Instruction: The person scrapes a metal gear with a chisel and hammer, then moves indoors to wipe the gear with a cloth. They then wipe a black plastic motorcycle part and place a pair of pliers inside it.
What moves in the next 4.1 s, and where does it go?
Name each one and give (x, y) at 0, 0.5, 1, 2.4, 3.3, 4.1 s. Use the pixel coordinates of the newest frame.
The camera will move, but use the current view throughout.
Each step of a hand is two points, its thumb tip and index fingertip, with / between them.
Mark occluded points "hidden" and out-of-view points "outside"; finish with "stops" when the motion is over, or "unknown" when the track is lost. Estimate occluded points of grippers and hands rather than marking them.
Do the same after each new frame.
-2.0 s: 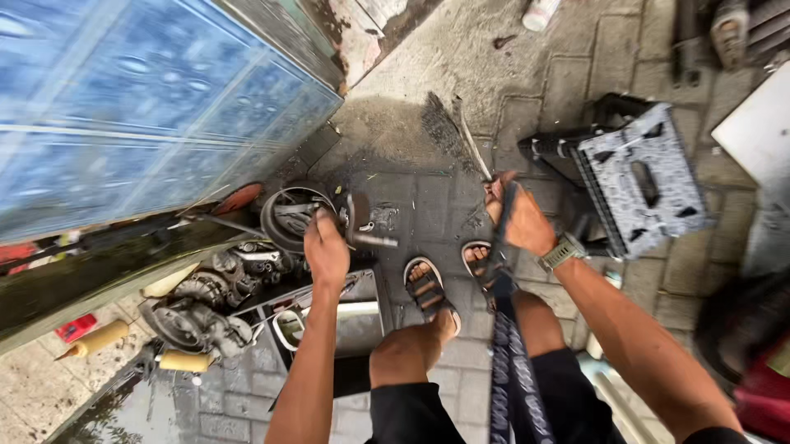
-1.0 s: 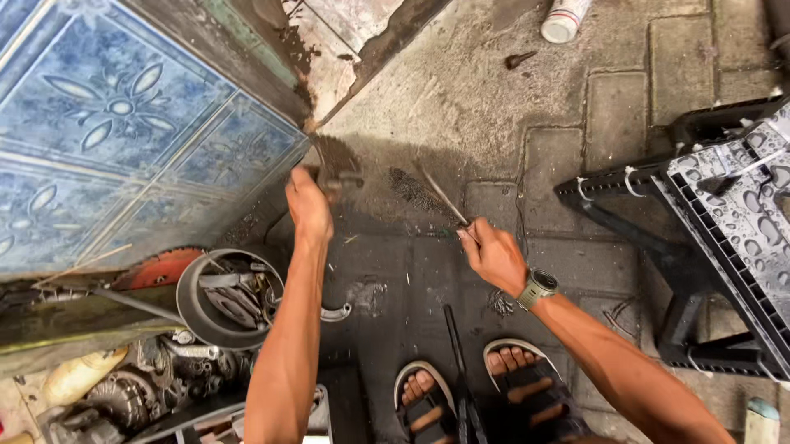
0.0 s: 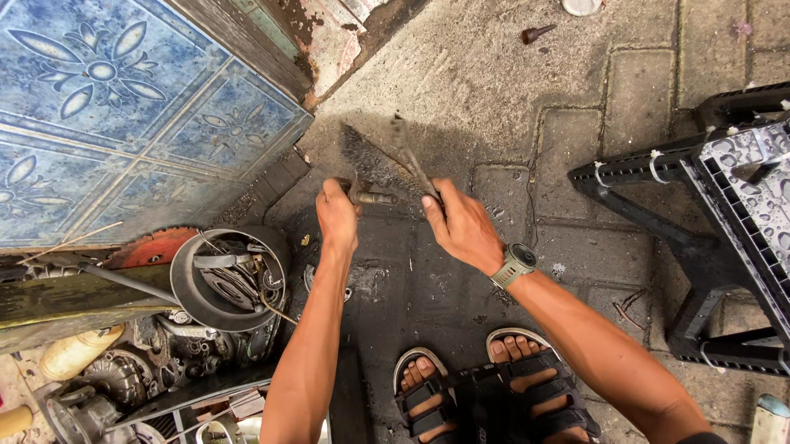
toothed metal sector gear on a shaft: (360, 192) (357, 192) (359, 195) (363, 219) (350, 223) (350, 233)
red-handled curved metal scraper: (418, 169) (412, 189) (394, 182) (462, 191) hidden (483, 229)
wire brush head: (374, 162) (370, 168) (343, 160) (426, 252) (426, 252) (437, 271)
left hand: (334, 191)/(357, 203) (331, 187)/(351, 204) (339, 194)/(358, 207) (330, 214)/(348, 225) (313, 212)/(333, 229) (310, 221)/(333, 237)
right hand: (430, 208)/(430, 200) (433, 226)/(433, 215) (416, 214)/(417, 206) (476, 223)/(472, 203) (417, 228)/(416, 227) (443, 256)/(429, 262)

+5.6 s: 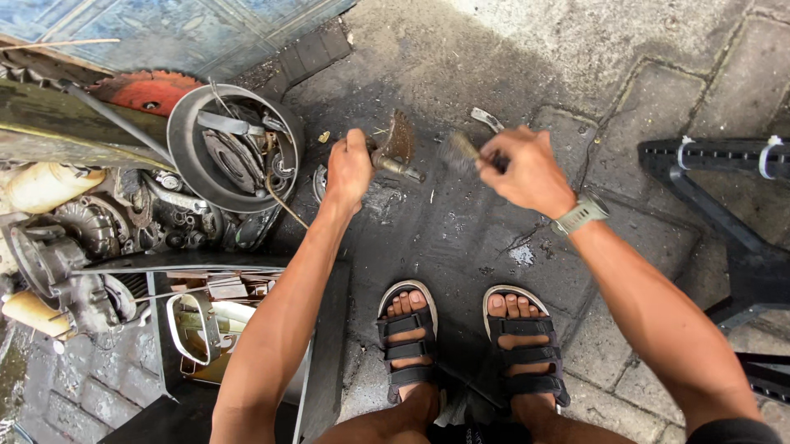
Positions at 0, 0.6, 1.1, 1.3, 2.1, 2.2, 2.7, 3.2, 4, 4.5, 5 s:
toothed metal sector gear on a shaft: (391, 152) (400, 148) (387, 136) (385, 150) (381, 138) (382, 140) (372, 130) (415, 138) (422, 136) (395, 141) (380, 137)
wire brush head: (463, 150) (435, 119) (431, 145) (414, 116) (402, 125) (424, 164) (432, 125) (477, 125) (457, 135) (468, 136) (406, 153)
left hand: (361, 140)/(378, 165) (367, 136)/(382, 156) (355, 128)/(365, 143) (355, 130)/(368, 148) (355, 126)/(368, 138) (355, 123)/(371, 140) (340, 114)/(359, 129) (382, 141)/(382, 140) (398, 150)/(397, 141) (357, 118)/(375, 128) (350, 125)/(360, 143)
right hand: (482, 172)/(486, 165) (453, 136)/(458, 133) (453, 163)/(459, 159) (444, 136)/(450, 129) (435, 137)/(444, 144) (454, 184)/(463, 182) (468, 144)/(477, 147) (506, 146)/(513, 143) (492, 165)/(499, 160) (503, 163)/(507, 160) (443, 165)/(442, 163)

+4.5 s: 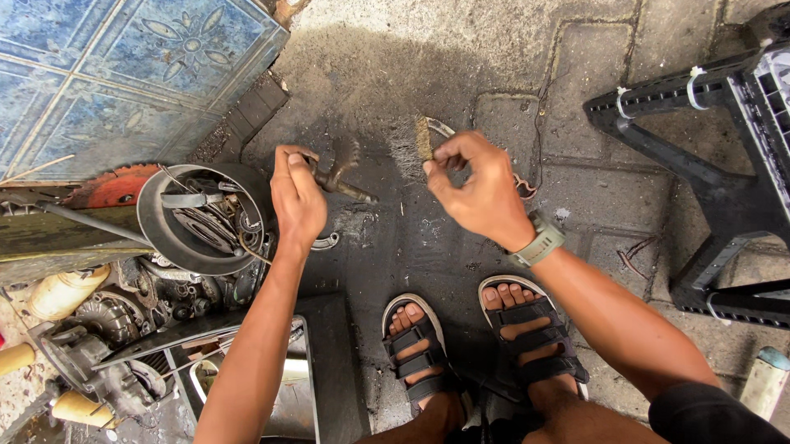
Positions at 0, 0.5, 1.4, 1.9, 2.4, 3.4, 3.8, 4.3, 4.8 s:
toothed metal sector gear on a shaft: (337, 175) (329, 172) (303, 167) (290, 164) (194, 79) hidden hidden hidden hidden
red-handled curved metal scraper: (444, 131) (444, 131) (466, 155) (372, 214) (372, 214) hidden hidden hidden hidden
wire brush head: (416, 146) (367, 175) (421, 176) (421, 176) (421, 176) hidden hidden hidden hidden
left hand: (294, 166)/(315, 168) (298, 170)/(310, 184) (268, 180)/(278, 181) (250, 176)/(287, 196) (155, 115)/(186, 121) unknown
right hand: (434, 171)/(436, 168) (384, 185)/(383, 184) (486, 188)/(504, 161) (414, 189)/(424, 159) outside unknown

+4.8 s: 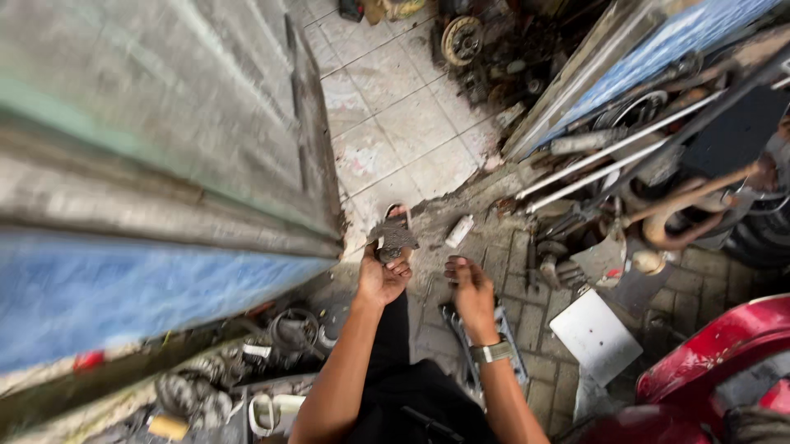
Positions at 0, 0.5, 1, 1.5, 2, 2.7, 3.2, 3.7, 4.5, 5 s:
toothed metal sector gear on a shaft: (391, 239) (382, 78) outside outside outside outside outside outside outside outside
left hand: (372, 250)/(391, 256) (373, 95)/(372, 107) outside outside outside outside outside outside outside outside
right hand: (461, 269)/(446, 273) (471, 39)/(463, 61) outside outside outside outside outside outside outside outside

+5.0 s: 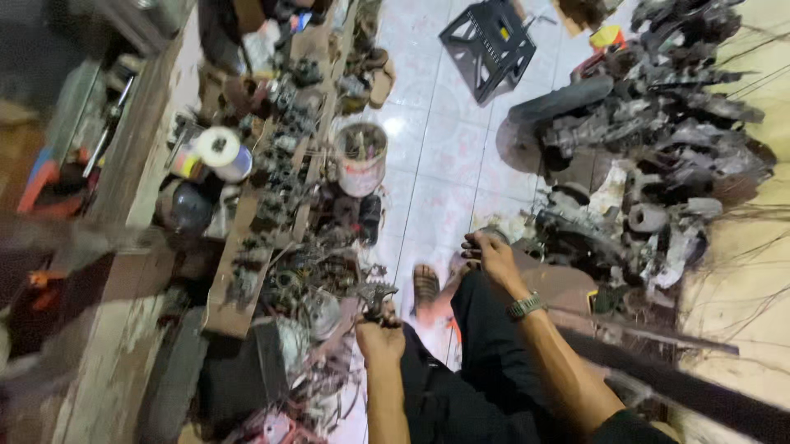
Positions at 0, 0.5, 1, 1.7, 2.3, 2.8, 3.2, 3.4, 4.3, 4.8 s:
toothed metal sector gear on a shaft: (375, 300) (406, 162) (508, 3) outside outside outside outside outside outside outside
left hand: (369, 316)/(377, 316) (395, 172)/(410, 165) (502, 14)/(510, 18) outside outside outside outside outside outside outside
right hand: (478, 239)/(466, 247) (552, 72)/(533, 88) (647, 28)/(624, 40) outside outside outside outside outside outside outside

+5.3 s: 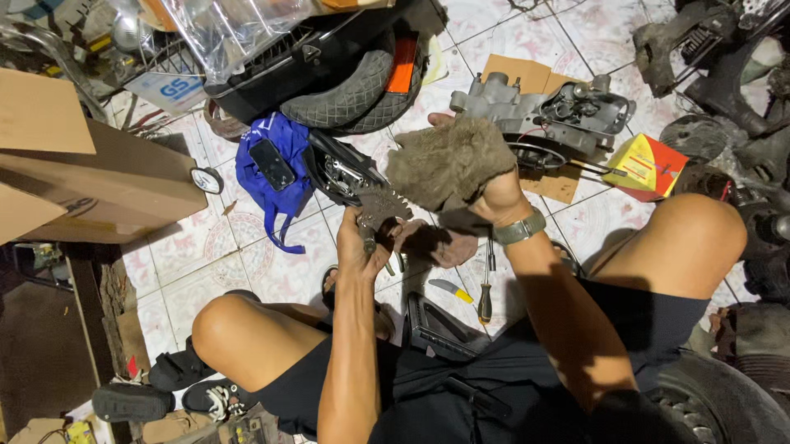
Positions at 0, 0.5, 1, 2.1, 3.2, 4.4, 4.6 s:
toothed metal sector gear on a shaft: (378, 212) (368, 223) (378, 210) (497, 189) (455, 209) (461, 217) hidden
olive-brown cloth: (447, 163) (411, 193) (422, 194) (492, 215) (477, 231) (474, 216) (469, 212)
left hand: (371, 202)/(383, 209) (357, 212)/(366, 218) (365, 205)/(377, 211) (491, 245)/(462, 223) (468, 204)/(458, 205) (463, 216)/(458, 205) (460, 207)/(463, 205)
right hand: (424, 190)/(417, 161) (378, 200)/(377, 194) (398, 239)/(373, 178) (478, 188)/(476, 195) (490, 239)/(489, 236) (482, 236)/(489, 221) (476, 235)/(477, 220)

